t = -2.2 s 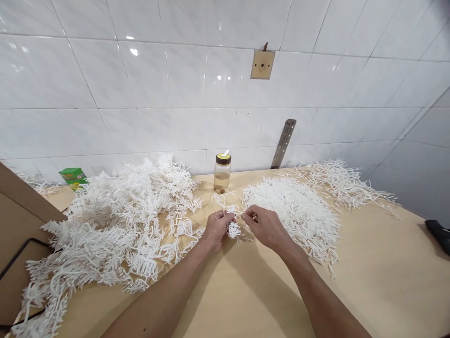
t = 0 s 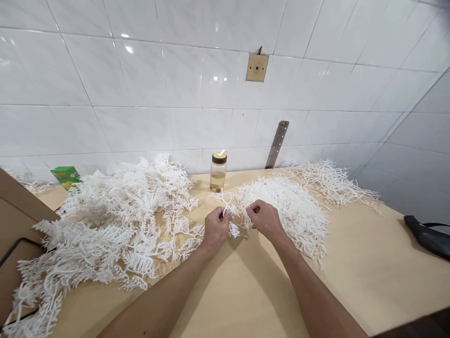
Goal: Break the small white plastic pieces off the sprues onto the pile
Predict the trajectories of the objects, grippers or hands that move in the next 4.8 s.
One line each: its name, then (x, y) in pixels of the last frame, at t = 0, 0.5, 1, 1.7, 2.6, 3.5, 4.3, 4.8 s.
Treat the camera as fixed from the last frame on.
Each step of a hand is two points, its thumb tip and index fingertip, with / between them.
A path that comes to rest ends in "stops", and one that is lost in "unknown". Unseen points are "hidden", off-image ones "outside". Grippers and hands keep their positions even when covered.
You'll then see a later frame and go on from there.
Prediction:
right hand: (251, 210)/(250, 213) (235, 209)/(239, 218) (242, 213)/(240, 218) (241, 211)/(240, 216) (243, 212)/(243, 214) (231, 213)/(237, 223) (236, 215)/(234, 220) (246, 210)/(243, 214)

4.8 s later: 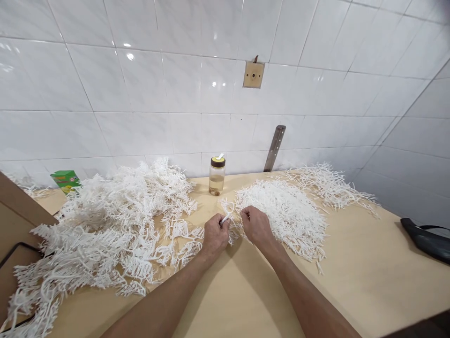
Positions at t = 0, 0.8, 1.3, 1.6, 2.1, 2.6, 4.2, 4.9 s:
white plastic sprue with small pieces: (229, 221) (224, 220) (212, 214) (212, 212) (210, 214) (219, 214) hidden (221, 216)
left hand: (229, 219)/(228, 227) (223, 210)/(221, 219) (207, 201)/(210, 212) (206, 201)/(209, 208) (205, 201)/(209, 208) (215, 200)/(220, 206) unknown
right hand: (245, 214)/(242, 218) (238, 221)/(235, 217) (239, 213)/(240, 221) (243, 207)/(244, 211) (238, 218)/(234, 213) (227, 212)/(226, 224) (220, 227)/(208, 224) (230, 215)/(229, 222)

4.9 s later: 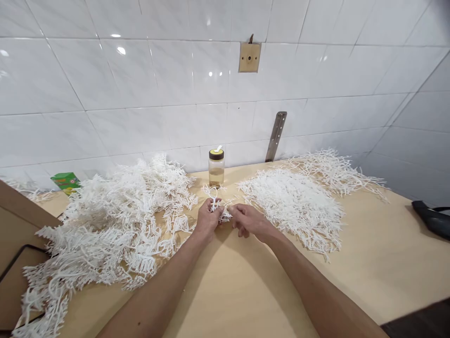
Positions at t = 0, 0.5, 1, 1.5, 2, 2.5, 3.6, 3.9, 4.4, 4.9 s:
left hand: (226, 206)/(220, 201) (219, 199)/(215, 208) (221, 201)/(215, 208) (227, 203)/(218, 208) (227, 205)/(216, 205) (223, 204)/(214, 202) (229, 213)/(223, 206) (225, 207)/(224, 202) (228, 212)/(229, 214) (227, 212)/(225, 217)
right hand: (230, 208)/(229, 215) (230, 208)/(232, 208) (232, 207)/(233, 208) (232, 207)/(236, 209) (230, 211)/(234, 214) (225, 216)/(228, 217) (230, 212)/(230, 217) (230, 211)/(232, 215) (234, 207)/(232, 210) (233, 207)/(231, 211)

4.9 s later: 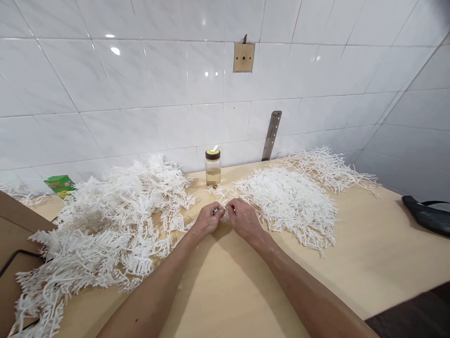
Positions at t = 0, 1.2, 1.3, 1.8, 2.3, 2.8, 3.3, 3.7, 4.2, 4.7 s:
white plastic sprue with small pieces: (223, 210) (227, 214) (226, 214) (227, 216) (227, 217) (226, 215) (227, 219) (226, 213) (225, 213) (225, 216)
right hand: (231, 207)/(228, 211) (244, 201)/(239, 199) (236, 204)/(231, 206) (233, 210)/(230, 214) (250, 203)/(247, 204) (229, 211)/(225, 215) (233, 217)/(232, 222) (248, 206)/(246, 207) (231, 209)/(227, 210) (231, 216)/(231, 222)

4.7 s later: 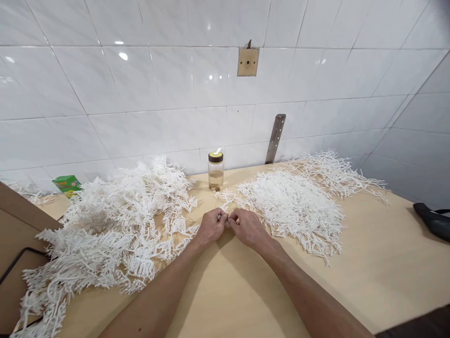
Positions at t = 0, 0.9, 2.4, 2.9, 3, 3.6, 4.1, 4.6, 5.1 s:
white plastic sprue with small pieces: (227, 220) (227, 220) (225, 216) (221, 209) (221, 209) (221, 209) (223, 209) (223, 211) (220, 207)
left hand: (226, 215)/(226, 222) (225, 219)/(223, 222) (224, 215)/(222, 220) (222, 211)/(219, 217) (222, 210)/(218, 217) (223, 209)/(220, 217) (225, 208)/(222, 215) (224, 209)/(220, 217) (222, 205)/(219, 212)
right hand: (233, 220)/(233, 226) (235, 219)/(235, 224) (232, 219)/(232, 225) (236, 213)/(238, 214) (235, 214)/(236, 214) (235, 212)/(231, 209) (231, 214)/(230, 214) (234, 215)/(234, 219) (242, 207)/(240, 208)

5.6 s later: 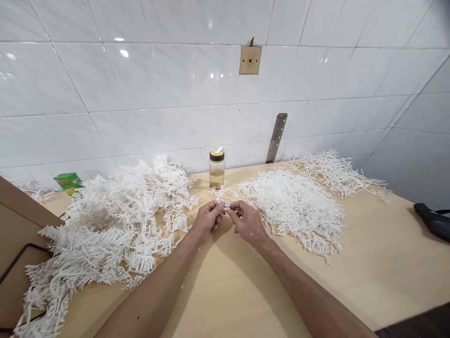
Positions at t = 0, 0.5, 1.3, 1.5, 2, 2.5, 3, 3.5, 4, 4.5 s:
white plastic sprue with small pieces: (224, 207) (226, 206) (230, 214) (230, 214) (230, 213) (230, 213) (227, 214) (226, 212) (230, 215) (229, 211)
left hand: (225, 203)/(223, 212) (228, 207)/(223, 204) (228, 215)/(228, 216) (228, 216)/(229, 218) (227, 214)/(229, 217) (226, 214)/(228, 219) (223, 213)/(226, 220) (226, 212)/(229, 216) (226, 214)/(228, 221) (224, 211)/(225, 216)
right hand: (228, 210)/(229, 210) (236, 207)/(237, 212) (235, 208)/(234, 213) (235, 210)/(234, 214) (235, 212)/(234, 215) (234, 212)/(232, 216) (236, 211)/(234, 217) (236, 208)/(232, 208) (235, 211)/(232, 214) (252, 204)/(247, 204)

